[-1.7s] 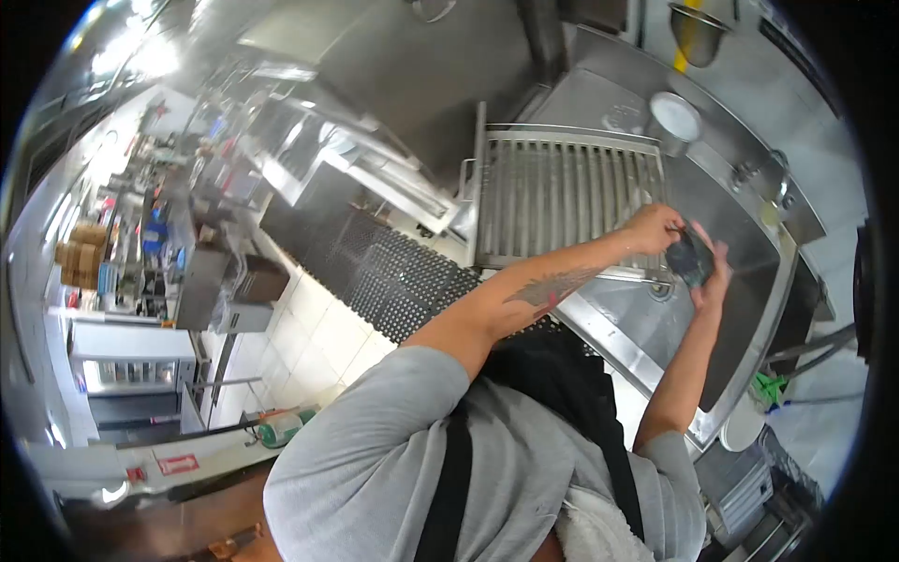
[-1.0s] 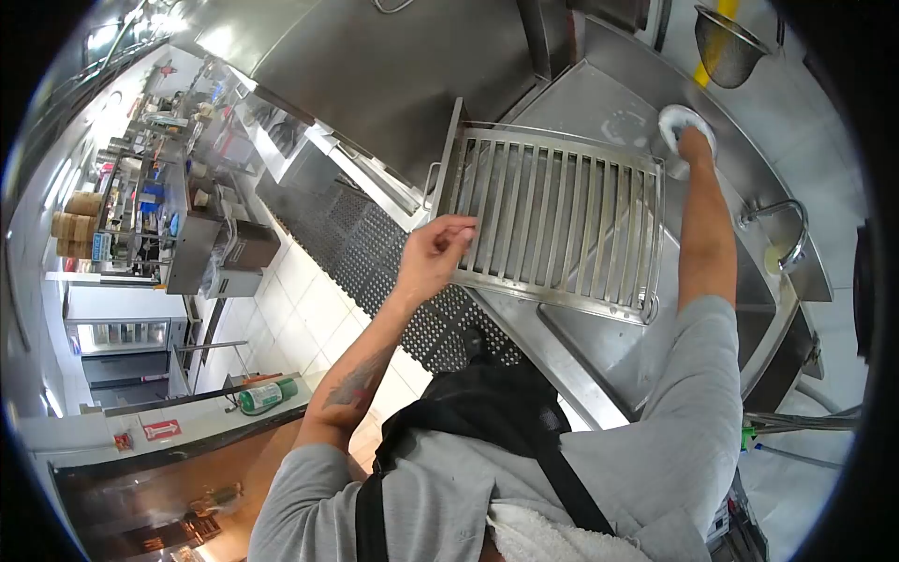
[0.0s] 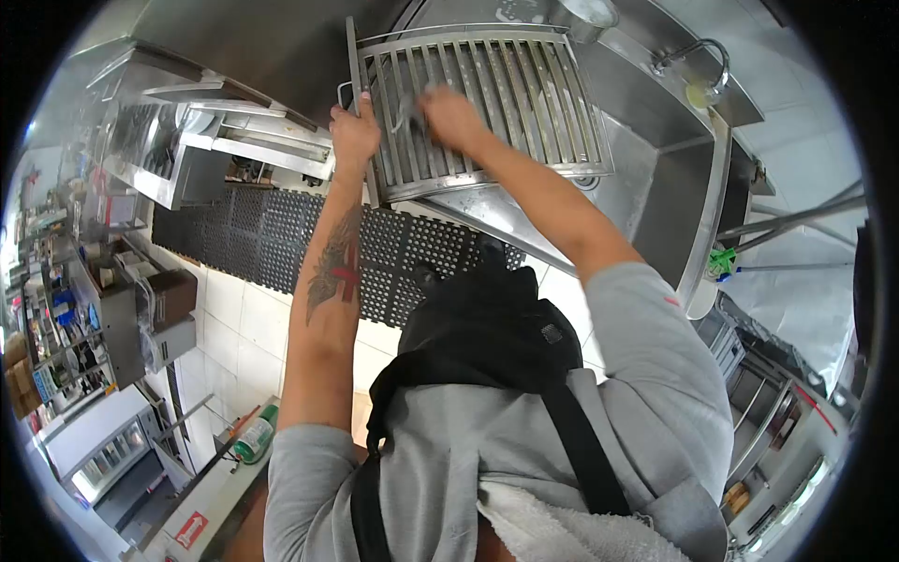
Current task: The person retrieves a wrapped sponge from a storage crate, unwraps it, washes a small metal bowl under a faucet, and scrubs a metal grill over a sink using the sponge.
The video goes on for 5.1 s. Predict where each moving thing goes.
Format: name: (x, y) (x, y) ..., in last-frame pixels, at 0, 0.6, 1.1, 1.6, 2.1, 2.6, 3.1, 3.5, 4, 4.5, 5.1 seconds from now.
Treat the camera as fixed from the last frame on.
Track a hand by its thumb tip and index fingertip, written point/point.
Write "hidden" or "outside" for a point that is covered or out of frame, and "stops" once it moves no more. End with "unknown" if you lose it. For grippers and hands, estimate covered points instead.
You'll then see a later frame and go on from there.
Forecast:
dark gray scouring sponge: (410, 110) (401, 118) (431, 170) (439, 59) (446, 135) (449, 115) (466, 140) (479, 148) (469, 124) (501, 149) (487, 158)
slatted metal grill with handle: (475, 112) (458, 84) (498, 112) (463, 119) (470, 125) stops
left hand: (369, 93)/(335, 110) (363, 101)/(334, 104) (375, 93)/(350, 102) (361, 87)/(336, 96) stops
right hand: (433, 120)/(418, 103) (417, 122)/(401, 107) (446, 176)/(434, 156) (449, 80)/(446, 66) (456, 132)/(453, 119) (463, 127)/(448, 123) (494, 147)/(471, 143) (503, 163)/(480, 156) (489, 132)/(469, 123) (518, 161)/(499, 151) (499, 156)/(489, 142)

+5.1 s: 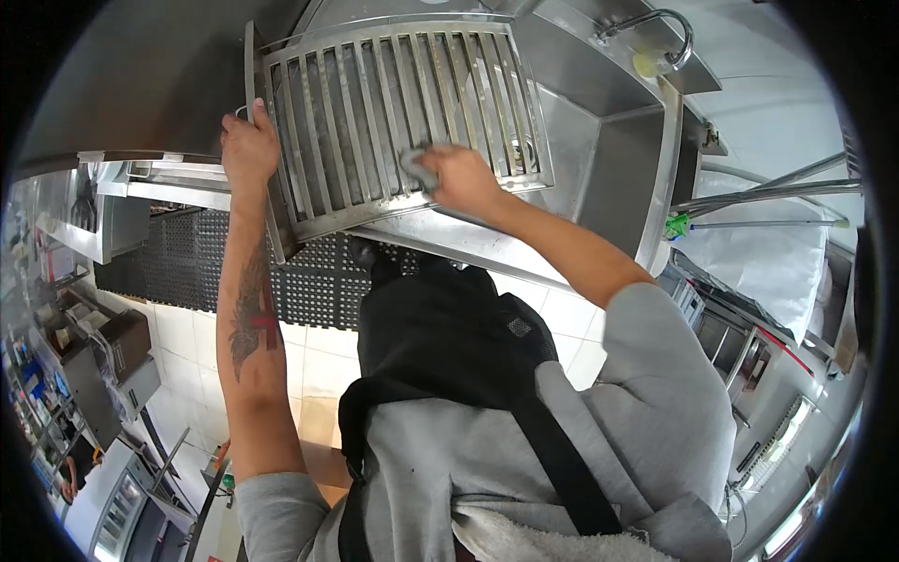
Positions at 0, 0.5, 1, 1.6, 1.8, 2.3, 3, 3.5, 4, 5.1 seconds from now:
dark gray scouring sponge: (417, 167) (432, 130) (430, 125) (435, 146) (413, 36) (425, 96) (416, 44) (411, 56) (444, 178) (449, 154)
right hand: (431, 164)/(418, 148) (446, 143)/(434, 118) (438, 137)/(433, 115) (444, 153)/(437, 134) (418, 65)/(424, 54) (428, 95)/(430, 84) (423, 76)/(422, 58) (429, 90)/(420, 69) (471, 166)/(445, 164) (473, 167)/(447, 158)

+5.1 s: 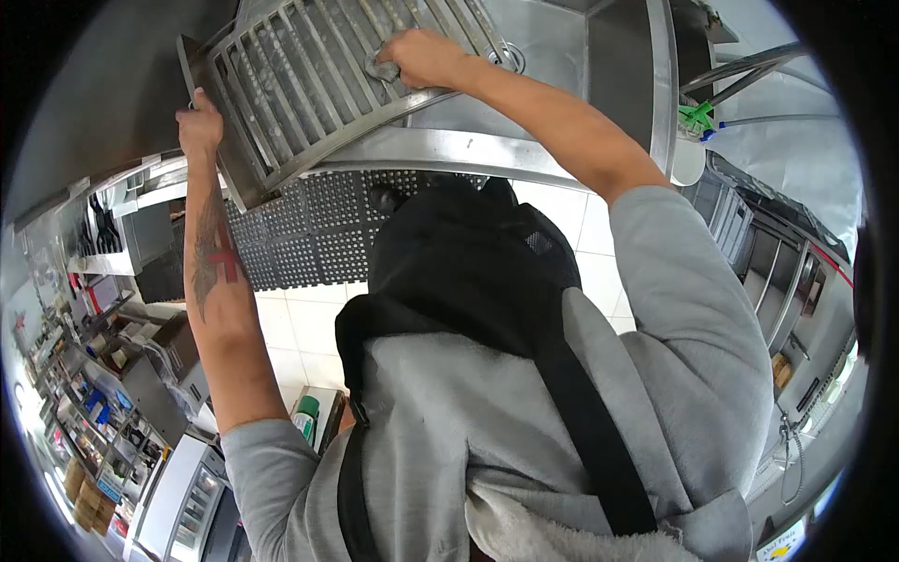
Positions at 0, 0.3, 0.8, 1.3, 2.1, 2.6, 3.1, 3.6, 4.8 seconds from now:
dark gray scouring sponge: (382, 67) (393, 89) (408, 91) (332, 49) (364, 43) outside (379, 76) (399, 81) (398, 62)
slatted metal grill with handle: (344, 73) (343, 71) (349, 66) (314, 56) (314, 56) (342, 58) stops
left hand: (203, 84)/(184, 113) (202, 87)/(184, 117) (201, 86)/(183, 115) (311, 65)/(279, 52) (359, 71)/(346, 77) (206, 89)/(189, 122) (204, 86)/(184, 112) stops
right hand: (411, 72)/(382, 72) (411, 74)/(383, 76) (424, 76)/(396, 74) (349, 39)/(329, 14) (355, 41)/(358, 26) outside (406, 71)/(382, 73) (422, 76)/(405, 80) (422, 62)/(405, 61)

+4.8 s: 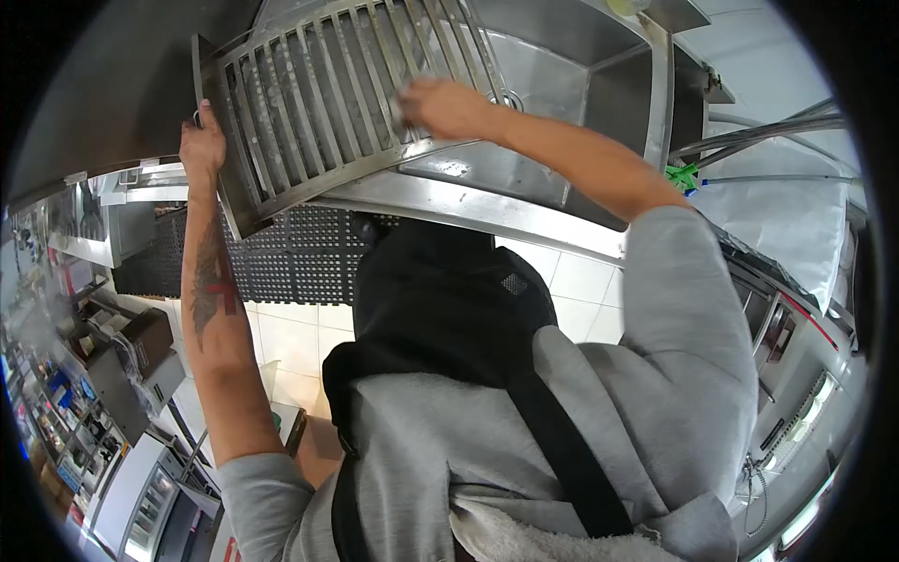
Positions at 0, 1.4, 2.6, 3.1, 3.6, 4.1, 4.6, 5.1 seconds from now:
dark gray scouring sponge: (405, 110) (394, 43) (374, 16) (438, 90) (363, 14) (385, 67) (410, 114) (404, 112)
right hand: (427, 114)/(411, 109) (385, 68)/(385, 55) (372, 35)/(376, 28) (446, 96)/(432, 77) (370, 36)/(370, 26) (382, 67)/(384, 58) (410, 119)/(405, 106) (412, 105)/(398, 92)

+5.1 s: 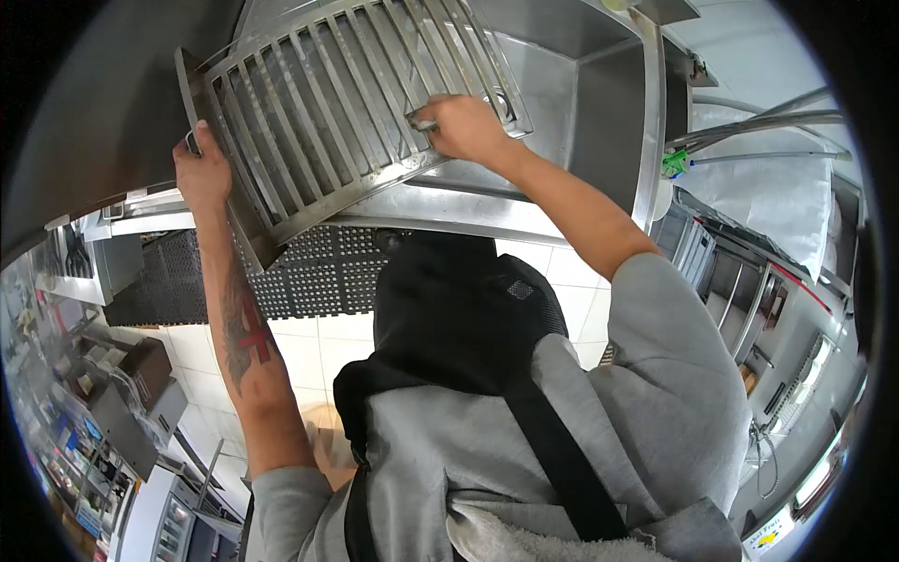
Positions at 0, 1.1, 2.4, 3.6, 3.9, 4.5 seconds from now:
dark gray scouring sponge: (421, 122) outside (282, 45) outside outside (344, 9)
right hand: (430, 115)/(413, 101) outside (285, 51)/(284, 49) (377, 6)/(382, 9) outside (355, 13)/(360, 14)

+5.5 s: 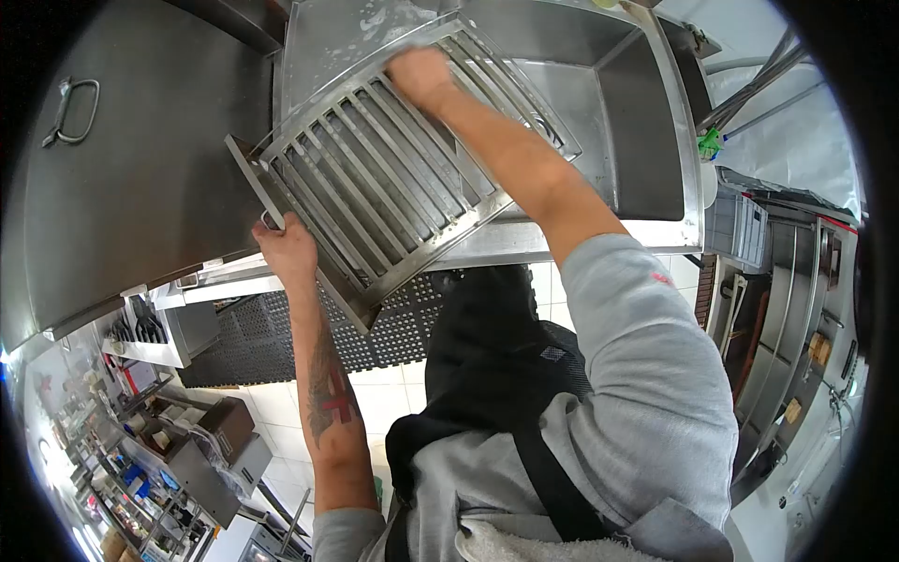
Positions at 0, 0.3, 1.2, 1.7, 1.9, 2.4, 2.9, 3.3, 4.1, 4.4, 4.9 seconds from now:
dark gray scouring sponge: (406, 55) (430, 43) (305, 122) (340, 91) (313, 111) (280, 137) (349, 85) (312, 112) (451, 28) (444, 44) (474, 91)
right hand: (390, 76)/(392, 76) (407, 68)/(410, 70) (307, 137)/(313, 134) (306, 132)/(314, 131) (302, 139)/(310, 138) (285, 153)/(292, 151) (325, 126)/(331, 124) (298, 140)/(304, 138) (415, 54)/(415, 57) (400, 58)/(403, 62) (494, 105)/(464, 92)

